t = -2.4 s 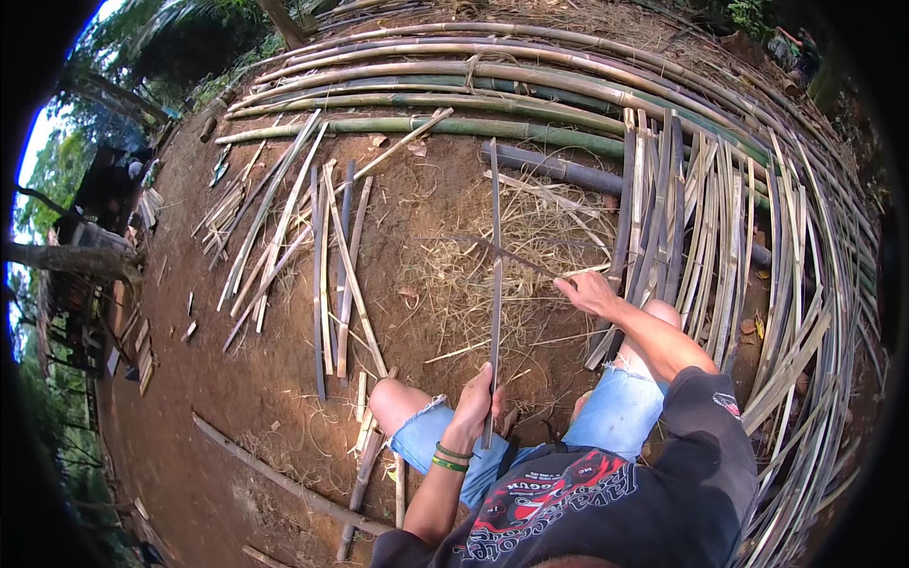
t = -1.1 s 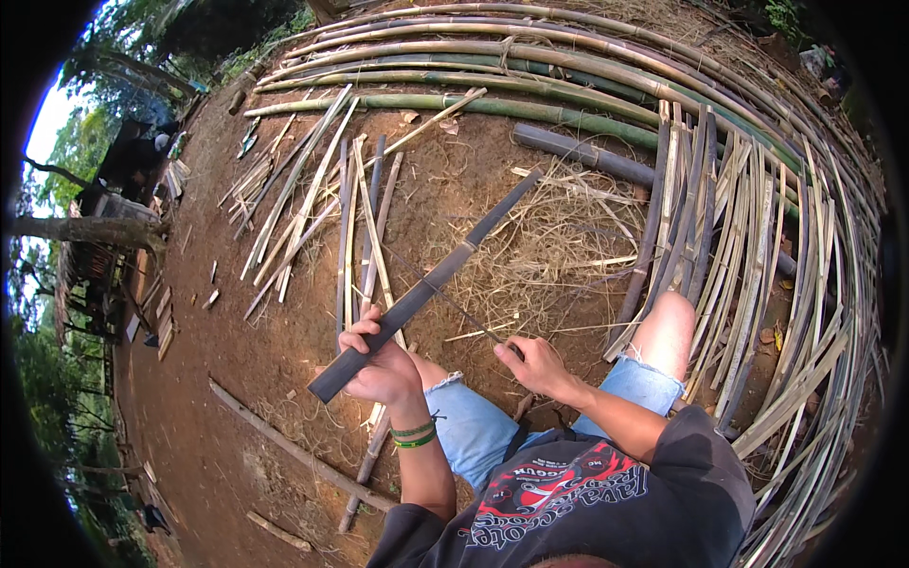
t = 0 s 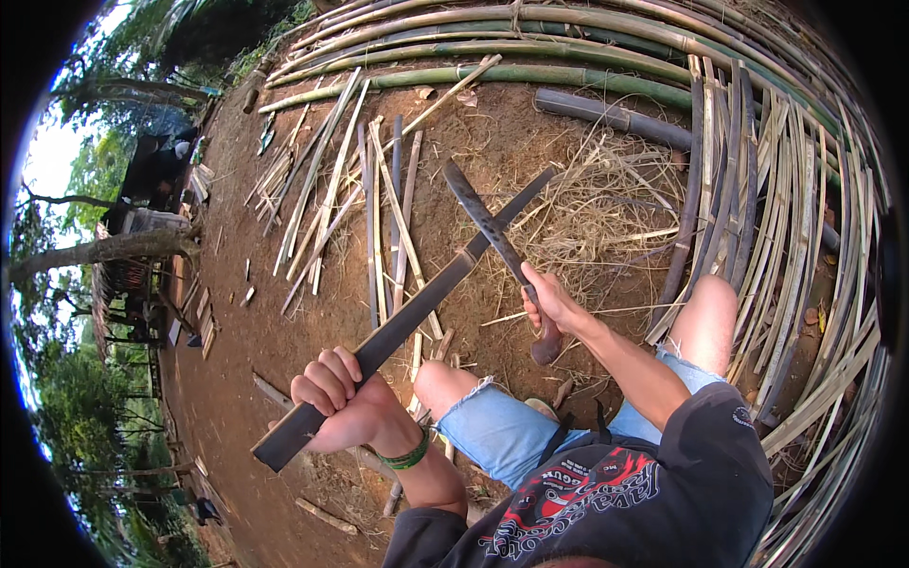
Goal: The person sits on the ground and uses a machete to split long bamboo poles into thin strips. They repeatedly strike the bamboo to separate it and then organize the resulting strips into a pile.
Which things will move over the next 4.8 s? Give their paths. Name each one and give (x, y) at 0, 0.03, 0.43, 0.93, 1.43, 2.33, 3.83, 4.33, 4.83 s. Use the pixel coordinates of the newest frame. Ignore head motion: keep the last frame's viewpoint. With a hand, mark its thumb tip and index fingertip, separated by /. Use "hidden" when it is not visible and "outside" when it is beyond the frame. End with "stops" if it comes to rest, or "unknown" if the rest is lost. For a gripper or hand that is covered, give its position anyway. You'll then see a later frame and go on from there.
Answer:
machete with wooden handle: (503, 250) (489, 260) (503, 254) (529, 223) (505, 265) (491, 270) (564, 236) (449, 266) (462, 238)
flat bamboo strip with dark outer skin: (433, 291) (433, 291) (458, 285) (479, 259) (497, 264) (489, 252) (472, 281) (460, 278) (496, 260)
left hand: (272, 418)/(329, 411) (273, 420)/(330, 412) (281, 448)/(363, 428) (275, 446)/(367, 425) (301, 467)/(405, 429) (290, 429)/(382, 396) (294, 514)/(346, 438) (282, 492)/(300, 394) (354, 538)/(386, 432)
right hand: (528, 266)/(529, 300) (521, 277)/(525, 312) (545, 272)/(550, 310) (546, 253)/(551, 289) (550, 280)/(560, 313) (544, 277)/(555, 315) (574, 290)/(580, 284) (537, 336)/(534, 320) (545, 305)/(550, 336)

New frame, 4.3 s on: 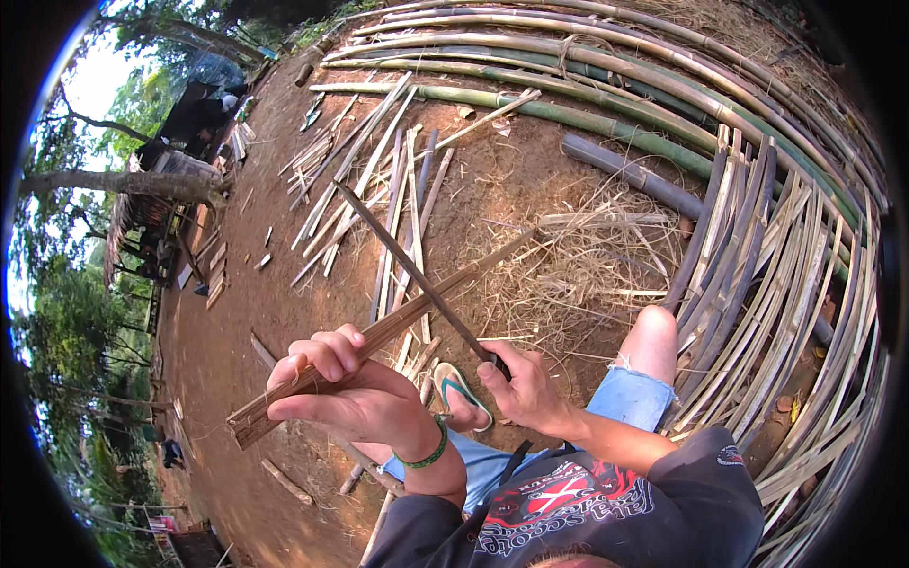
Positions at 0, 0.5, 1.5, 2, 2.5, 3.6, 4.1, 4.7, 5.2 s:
machete with wooden handle: (428, 291) (448, 268) (475, 290) (465, 275) (481, 295) (522, 303) (548, 302) (514, 310) (488, 335)
flat bamboo strip with dark outer skin: (412, 311) (443, 303) (437, 292) (408, 284) (381, 314) (431, 329) (439, 333) stops
left hand: (265, 418)/(294, 360) (301, 456)/(339, 396) (281, 431)/(315, 385) (258, 402)/(295, 361) (196, 451)/(231, 413) (253, 507)/(271, 446) (254, 509)/(276, 449) (247, 494)/(274, 438) (253, 474)/(282, 443)
right hand: (482, 362)/(487, 349) (501, 339)/(503, 364) (509, 334)/(521, 351) (501, 331)/(516, 350) (511, 332)/(525, 357) (538, 344)/(554, 360) (552, 328)/(568, 350) (540, 336)/(553, 358) (526, 355)/(539, 372)

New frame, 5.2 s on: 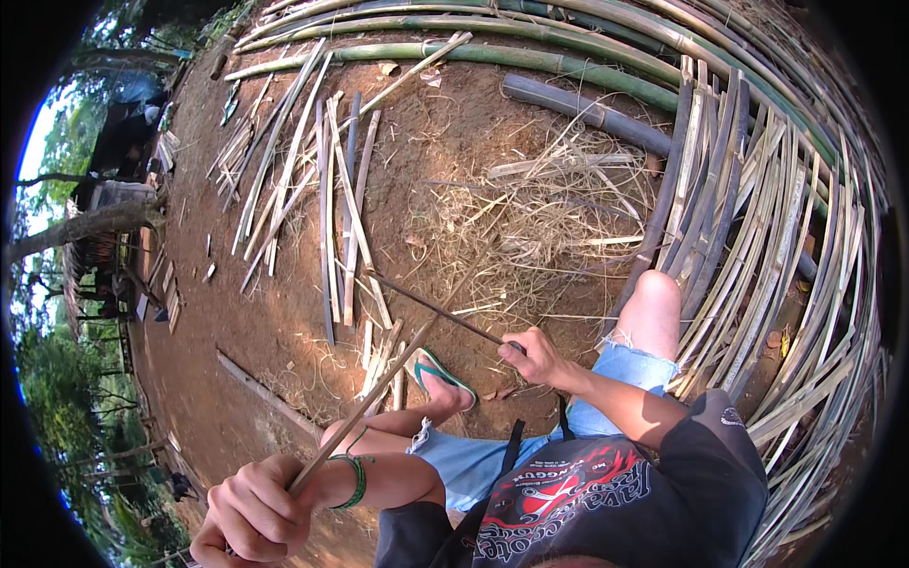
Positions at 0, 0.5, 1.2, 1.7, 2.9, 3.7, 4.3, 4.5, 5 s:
machete with wooden handle: (454, 319) (475, 276) (476, 303) (508, 270) (474, 279) (496, 282) (520, 261) (524, 258) (418, 309)
flat bamboo strip with dark outer skin: (393, 369) (384, 359) (388, 357) (372, 356) (371, 352) (378, 351) (377, 346) (371, 358) (364, 357)
left hand: outside/(257, 565) outside/(234, 542) (247, 553)/(258, 548) (236, 550)/(251, 548) (215, 557)/(250, 507) (229, 563)/(261, 512) (229, 562)/(239, 500) (223, 561)/(221, 489) (218, 522)/(232, 505)
right hand: (502, 338)/(519, 350) (509, 301)/(526, 326) (506, 325)/(521, 346) (521, 291)/(534, 321) (499, 312)/(526, 338) (521, 306)/(550, 329) (537, 279)/(560, 306) (541, 277)/(557, 308) (482, 346)/(508, 360)

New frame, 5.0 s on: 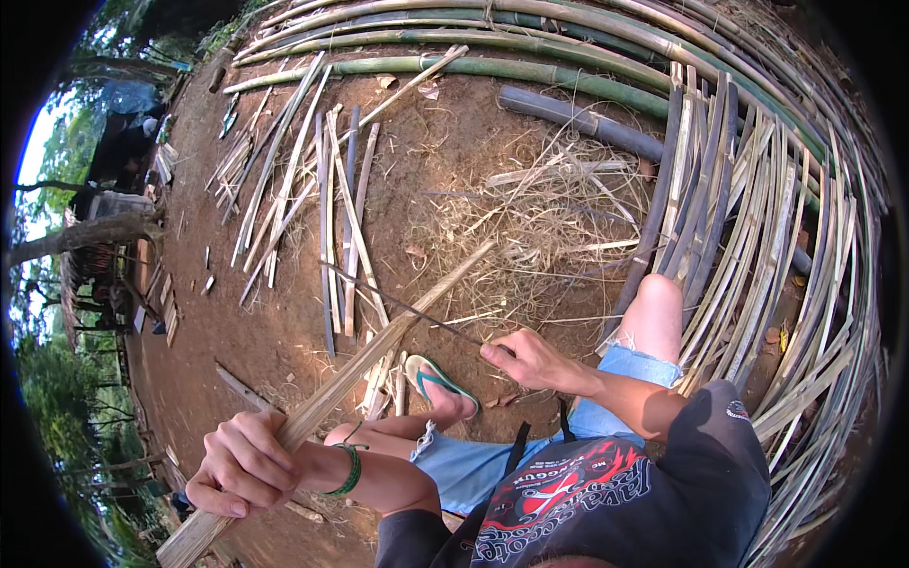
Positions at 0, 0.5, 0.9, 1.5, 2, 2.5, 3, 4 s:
machete with wooden handle: (420, 315) (406, 355) (395, 380) (415, 347) (454, 302) (493, 269) (472, 289) (517, 264)
flat bamboo strip with dark outer skin: (374, 352) (344, 375) (350, 394) (380, 371) (395, 360) (393, 338) (393, 342) (373, 317)
left hand: (226, 520)/(241, 503) (230, 510)/(247, 502) (274, 524)/(271, 519) (283, 538)/(287, 530) (306, 554)/(309, 545) (268, 522)/(276, 518) (253, 514)/(265, 512) (174, 501)/(202, 446)
right hand: (485, 349)/(510, 363) (481, 382)/(506, 390) (484, 387)/(506, 394) (488, 377)/(510, 384) (512, 331)/(529, 350) (517, 303)/(541, 323) (518, 317)/(535, 333) (533, 282)/(549, 310)

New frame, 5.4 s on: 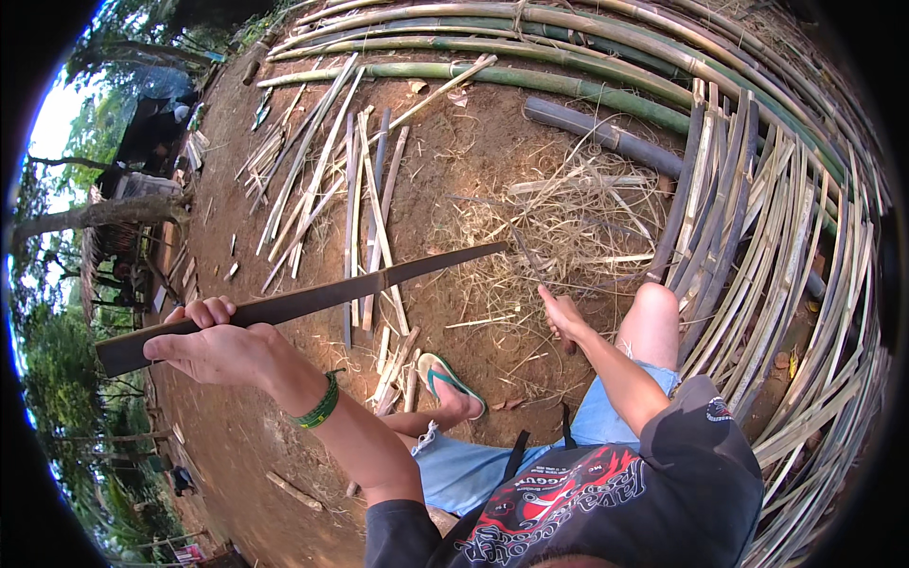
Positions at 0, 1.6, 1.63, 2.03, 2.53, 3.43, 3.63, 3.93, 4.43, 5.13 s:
machete with wooden handle: (534, 273) (456, 215) (460, 228) (430, 100) outside (460, 189) (443, 282) (450, 248) (498, 207) (608, 93)
flat bamboo strip with dark outer skin: (348, 290) (240, 366) (250, 366) (423, 103) (389, 61) (431, 253) (437, 265) (440, 276) (465, 295) (495, 284)
left hand: (145, 354)/(181, 308) (191, 370)/(227, 311) (190, 356)/(223, 301) (202, 294)/(207, 223) (367, 290)/(386, 312) (439, 400)/(435, 356) (438, 400)/(435, 353) (445, 417)/(443, 378) (450, 451)/(452, 418) (458, 465)/(457, 443)
right hand: (543, 286)/(553, 315) (441, 292)/(451, 255) (434, 288)/(447, 249) (417, 184)/(421, 199) (434, 39)/(413, 103) (537, 223)/(550, 233) (518, 267)/(533, 271) (537, 252)/(548, 257) (569, 212)/(576, 204) (639, 141)/(648, 137)

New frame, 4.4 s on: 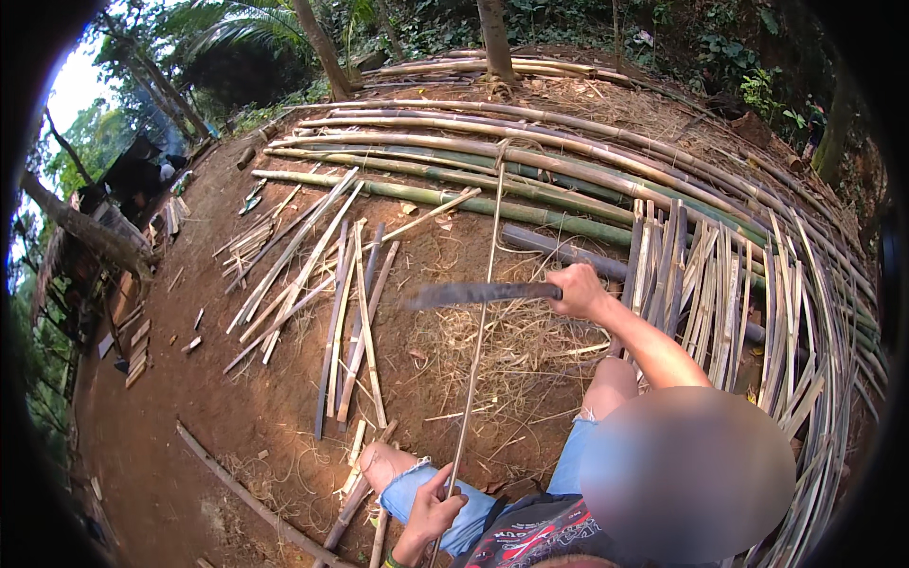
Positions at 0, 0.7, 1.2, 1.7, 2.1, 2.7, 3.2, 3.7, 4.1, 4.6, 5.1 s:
machete with wooden handle: (497, 293) (573, 212) (458, 381) (476, 353) (482, 348) (460, 374) (478, 350) (533, 243) (530, 246) (480, 339) (518, 260)
flat bamboo strip with dark outer skin: (476, 355) (495, 352) (455, 358) (473, 352) (472, 359) (461, 360) (473, 366) (489, 395) (457, 389) (465, 386) (472, 386)
left hand: (464, 499)/(462, 468) (468, 520)/(463, 500) (464, 450)/(457, 435) (466, 477)/(458, 461) (463, 488)/(455, 472) (445, 457)/(475, 454) (453, 478)/(478, 475) (455, 506)/(484, 508) (441, 479)/(475, 480) (441, 471)/(469, 465) (436, 494)/(468, 493)
right hand: (551, 293)/(555, 287) (595, 244)/(601, 241) (517, 374)/(524, 370) (534, 338)/(548, 339) (537, 331)/(549, 331) (523, 375)/(531, 370) (543, 331)/(551, 328) (577, 272)/(582, 269) (563, 295)/(569, 297) (529, 345)/(539, 349) (562, 289)/(569, 295)

